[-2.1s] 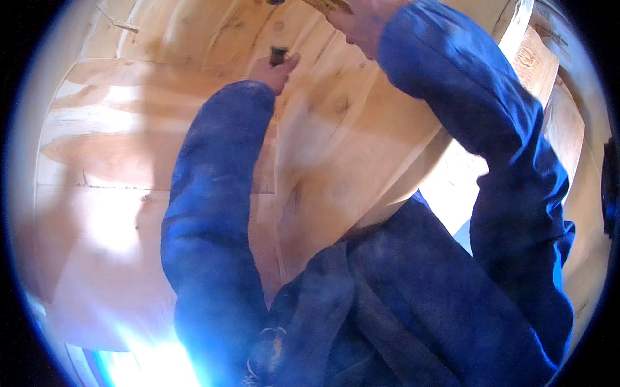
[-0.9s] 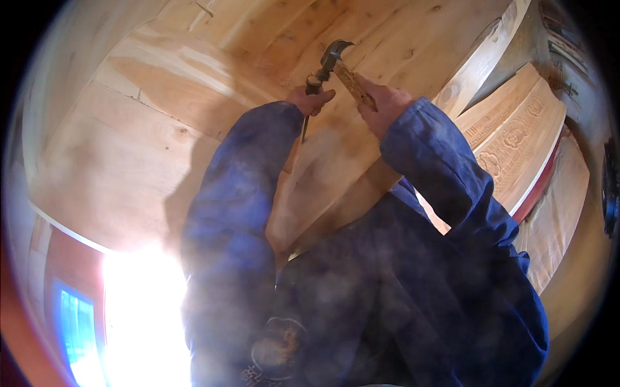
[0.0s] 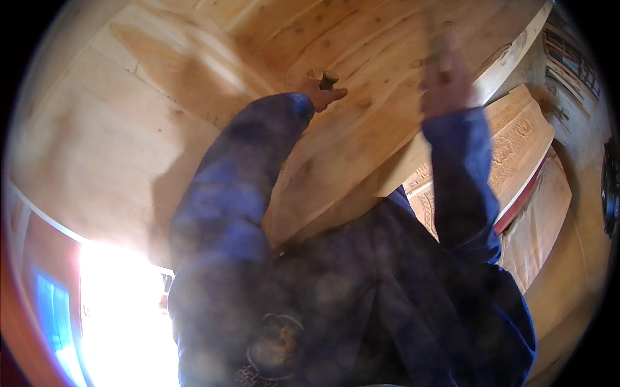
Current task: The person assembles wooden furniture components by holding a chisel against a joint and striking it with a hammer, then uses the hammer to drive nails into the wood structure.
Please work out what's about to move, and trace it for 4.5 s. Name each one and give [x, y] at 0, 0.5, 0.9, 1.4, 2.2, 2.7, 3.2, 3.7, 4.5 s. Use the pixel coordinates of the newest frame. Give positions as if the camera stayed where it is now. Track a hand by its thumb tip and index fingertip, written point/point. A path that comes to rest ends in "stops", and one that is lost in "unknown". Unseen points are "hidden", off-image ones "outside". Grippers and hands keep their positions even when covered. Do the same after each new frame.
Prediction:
claw hammer with wooden handle: [436, 41] [421, 22] [383, 40] [375, 64] [367, 97] [376, 103] [365, 99] [387, 77] [390, 74]
wood chisel with metal-ringed handle: [326, 83] [309, 89] [281, 82] [302, 94] [330, 94] [333, 95] [329, 97] [285, 81] [315, 100]
left hand: [343, 91]/[326, 96] [333, 75]/[318, 88] [292, 65]/[289, 81] [327, 90]/[313, 97] [351, 112]/[329, 113] [351, 108]/[331, 108] [348, 102]/[333, 109] [312, 74]/[303, 87] [338, 110]/[319, 111]
right hand: [416, 69]/[422, 40] [421, 54]/[424, 36] [398, 80]/[398, 57] [392, 106]/[392, 74] [392, 131]/[389, 100] [397, 136]/[395, 104] [394, 145]/[389, 102] [409, 138]/[415, 100] [397, 140]/[400, 97]

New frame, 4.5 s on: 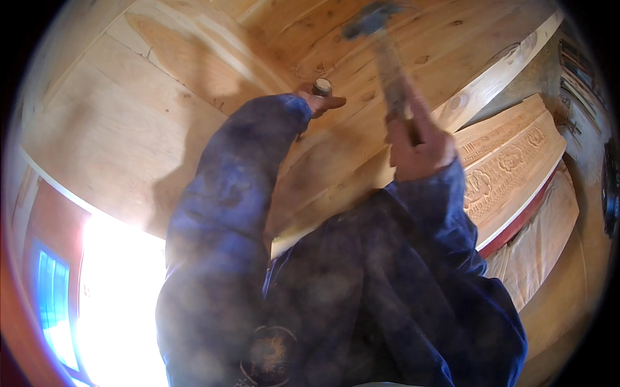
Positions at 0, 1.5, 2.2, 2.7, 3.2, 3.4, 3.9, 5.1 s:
claw hammer with wooden handle: [387, 63] [384, 86] [373, 94] [378, 81] [351, 103] [368, 86] [377, 87] [364, 72]
wood chisel with metal-ringed handle: [321, 91] [322, 100] [302, 94] [316, 96] [310, 103] [312, 100] [286, 74] [325, 86]
left hand: [343, 101]/[324, 102] [337, 94]/[324, 100] [327, 93]/[313, 100] [340, 104]/[325, 107] [336, 108]/[319, 112] [335, 110]/[318, 114] [309, 66]/[298, 79] [343, 94]/[332, 96]
right hand: [393, 129]/[397, 86] [403, 143]/[407, 102] [393, 150]/[399, 109] [397, 141]/[400, 100] [382, 155]/[379, 118] [389, 146]/[388, 108] [394, 146]/[398, 105] [390, 109]/[388, 74]

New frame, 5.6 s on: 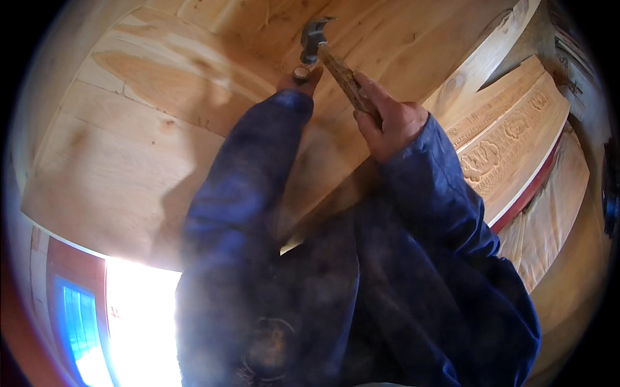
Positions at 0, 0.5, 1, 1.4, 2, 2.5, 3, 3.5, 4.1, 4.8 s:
claw hammer with wooden handle: [335, 68] [341, 63] [337, 78] [346, 84] [351, 64] [333, 73] [344, 39] [335, 47] [330, 39] [316, 77]
wood chisel with metal-ringed handle: [301, 76] [285, 66] [287, 81] [288, 87] [298, 86] [298, 86] [287, 84] [286, 84] [279, 83] [285, 83]
left hand: [326, 76]/[314, 83] [306, 56]/[295, 67] [308, 67]/[297, 82] [314, 77]/[300, 89] [324, 87]/[309, 94] [318, 86]/[306, 92] [313, 82]/[298, 91] [311, 85]/[298, 91] [308, 80]/[289, 88] [310, 77]/[297, 86]
right hand: [366, 116]/[360, 76] [368, 105]/[363, 72] [369, 115]/[359, 83] [380, 129]/[371, 93] [381, 116]/[377, 72] [369, 116]/[357, 72] [378, 89]/[372, 39] [373, 99]/[362, 52] [368, 92]/[359, 43] [350, 107]/[336, 72]

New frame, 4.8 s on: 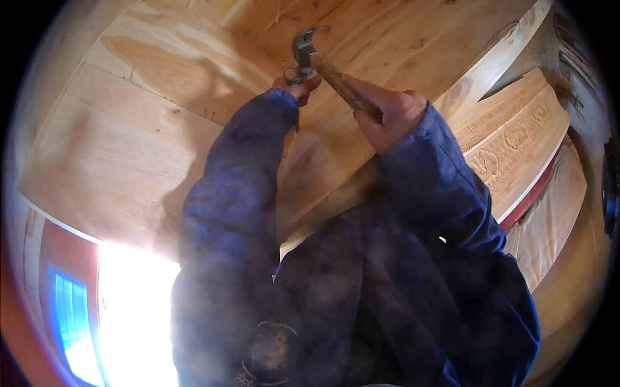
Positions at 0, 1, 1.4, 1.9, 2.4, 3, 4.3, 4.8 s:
claw hammer with wooden handle: [329, 74] [380, 54] [400, 49] [359, 65] [355, 48] [340, 87] [337, 73] [479, 51]
wood chisel with metal-ringed handle: [293, 80] [333, 103] [268, 64] [289, 83] [287, 85] [301, 91] [290, 82] [261, 57]
left hand: [318, 76]/[305, 84] [335, 83]/[319, 93] [298, 46]/[287, 57] [316, 75]/[302, 88] [315, 76]/[303, 92] [326, 87]/[317, 93] [300, 66]/[296, 75] [283, 27]/[269, 53]
right hand: [361, 105]/[349, 70] [406, 113]/[405, 70] [423, 113]/[427, 70] [389, 124]/[385, 79] [389, 106]/[385, 60] [379, 138]/[366, 98] [369, 111]/[362, 75] [459, 67]/[467, 60]

